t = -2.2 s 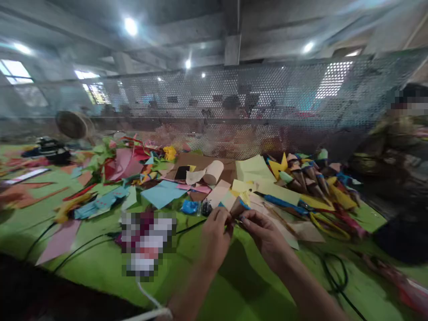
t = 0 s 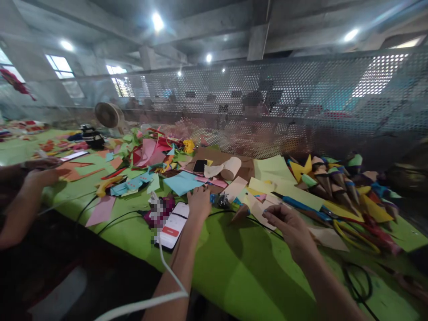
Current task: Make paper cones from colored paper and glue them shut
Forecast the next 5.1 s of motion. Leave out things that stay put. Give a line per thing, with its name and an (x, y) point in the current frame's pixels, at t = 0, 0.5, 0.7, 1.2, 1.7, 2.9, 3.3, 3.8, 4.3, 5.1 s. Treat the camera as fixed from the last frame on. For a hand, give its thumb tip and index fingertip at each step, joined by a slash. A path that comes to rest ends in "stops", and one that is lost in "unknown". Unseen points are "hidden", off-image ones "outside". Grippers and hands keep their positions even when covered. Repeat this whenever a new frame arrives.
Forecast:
packet of blue clay: (213, 199) (221, 195) (244, 207) (249, 213) (250, 217) (250, 220) (250, 221) (250, 222) (252, 221) (202, 198)
left hand: (208, 201)/(210, 193) (220, 189)/(219, 188) (243, 198)/(241, 198) (253, 216)/(252, 215) (253, 220)/(252, 219) (251, 219)/(253, 219) (254, 220)/(254, 223) (256, 216)/(255, 218) (260, 219)/(259, 218) (226, 196)/(224, 184)
right hand: (263, 211)/(267, 214) (270, 218)/(265, 218) (282, 213)/(278, 218) (271, 212)/(265, 208) (263, 216)/(259, 216) (263, 219)/(258, 216) (263, 221)/(260, 221) (265, 218)/(268, 217) (267, 214)/(269, 214) (265, 214)/(268, 214)

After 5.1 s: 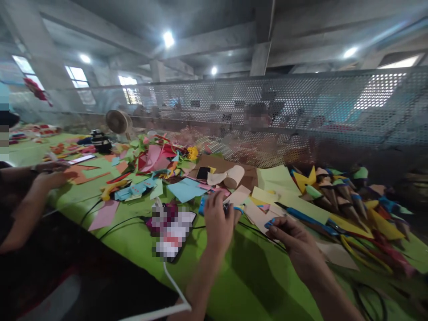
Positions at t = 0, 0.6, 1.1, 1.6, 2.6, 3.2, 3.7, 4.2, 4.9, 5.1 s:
small piece of blue clay: (270, 223) (276, 220) (270, 212) (271, 214) (274, 219) (274, 219) hidden hidden hidden hidden
left hand: (229, 205)/(228, 193) (275, 215)/(274, 227) (268, 205)/(269, 211) unknown
right hand: (270, 225)/(272, 226) (278, 224)/(277, 224) (276, 222)/(270, 214) (269, 223)/(264, 213) (277, 218)/(284, 218) (274, 220)/(275, 215) (276, 219)/(272, 214) (277, 220)/(269, 210) (268, 224)/(263, 210) (267, 224)/(263, 210)

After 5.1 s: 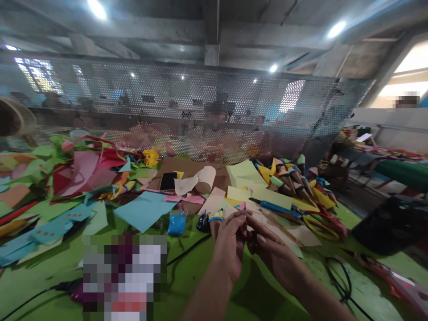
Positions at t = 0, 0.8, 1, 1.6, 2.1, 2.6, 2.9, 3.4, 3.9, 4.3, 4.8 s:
small piece of blue clay: hidden hidden hidden (239, 208) (236, 210) (234, 218) (232, 223) (237, 208) (237, 211) (237, 213) hidden
left hand: (246, 215)/(246, 213) (245, 217)/(246, 214) (244, 217)/(244, 215) (244, 212)/(239, 213) (246, 211)/(244, 210) (235, 216)/(235, 215) (235, 208)/(234, 218) (243, 213)/(245, 210) (245, 213)/(244, 215) (242, 215)/(245, 216) (237, 217)/(241, 220)
right hand: (258, 235)/(248, 217) (255, 240)/(246, 218) (253, 242)/(245, 218) (251, 246)/(243, 217) (252, 242)/(244, 214) (256, 236)/(245, 215) (259, 234)/(248, 214) (264, 230)/(249, 214) (260, 231)/(247, 213) (258, 233)/(248, 216) (262, 228)/(251, 215)

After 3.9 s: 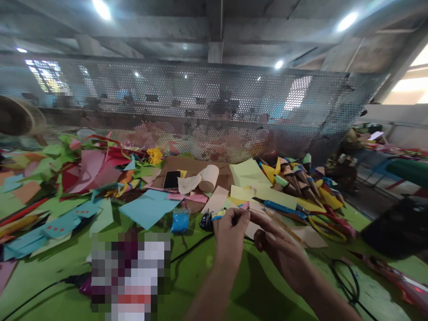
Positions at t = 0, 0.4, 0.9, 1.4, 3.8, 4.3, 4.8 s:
small piece of blue clay: (241, 210) (241, 212) hidden hidden hidden hidden (230, 218)
left hand: (248, 212)/(248, 215) (246, 214)/(249, 216) (241, 217)/(245, 219) (250, 214)/(248, 220) unknown
right hand: (265, 231)/(251, 213) (262, 233)/(252, 215) (266, 228)/(256, 215) (263, 231)/(252, 216) (223, 217)/(221, 189) (227, 190)/(229, 169) (233, 206)/(230, 200)

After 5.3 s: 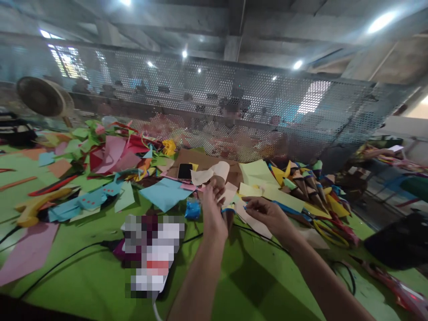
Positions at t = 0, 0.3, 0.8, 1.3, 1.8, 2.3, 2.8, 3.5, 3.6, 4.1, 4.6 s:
brown paper cone with yellow top and blue trim: (229, 216) (229, 216) (227, 215) (230, 214) (251, 208) (252, 201) (255, 205) stops
small piece of blue clay: (245, 205) hidden hidden hidden (258, 215) (263, 208) (259, 204) stops
right hand: (246, 209)/(247, 210) (237, 217)/(236, 216) (235, 220)/(233, 223) (237, 221)/(236, 222) (262, 216)/(262, 216) (267, 209)/(266, 209) (266, 210)/(266, 212) (265, 210)/(269, 209) (270, 208)/(273, 206) (266, 208)/(268, 205) (266, 206)/(267, 204)

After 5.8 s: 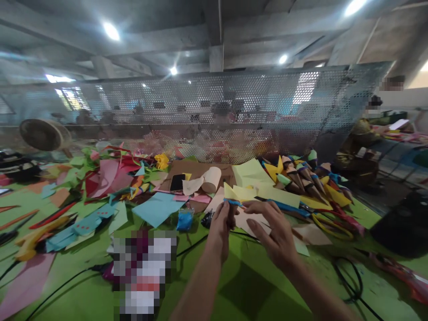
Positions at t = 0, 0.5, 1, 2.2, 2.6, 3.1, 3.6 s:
left hand: (230, 201)/(235, 206) (229, 203)/(231, 208) (230, 203)/(231, 203) (233, 201)/(235, 201) (233, 201)/(232, 198) (235, 203)/(230, 198) (239, 207)/(230, 197)
right hand: (249, 219)/(246, 214) (238, 229)/(235, 222) (237, 226)/(234, 217) (240, 223)/(235, 212) (239, 223)/(234, 213) (240, 223)/(233, 212) (241, 222)/(234, 206)

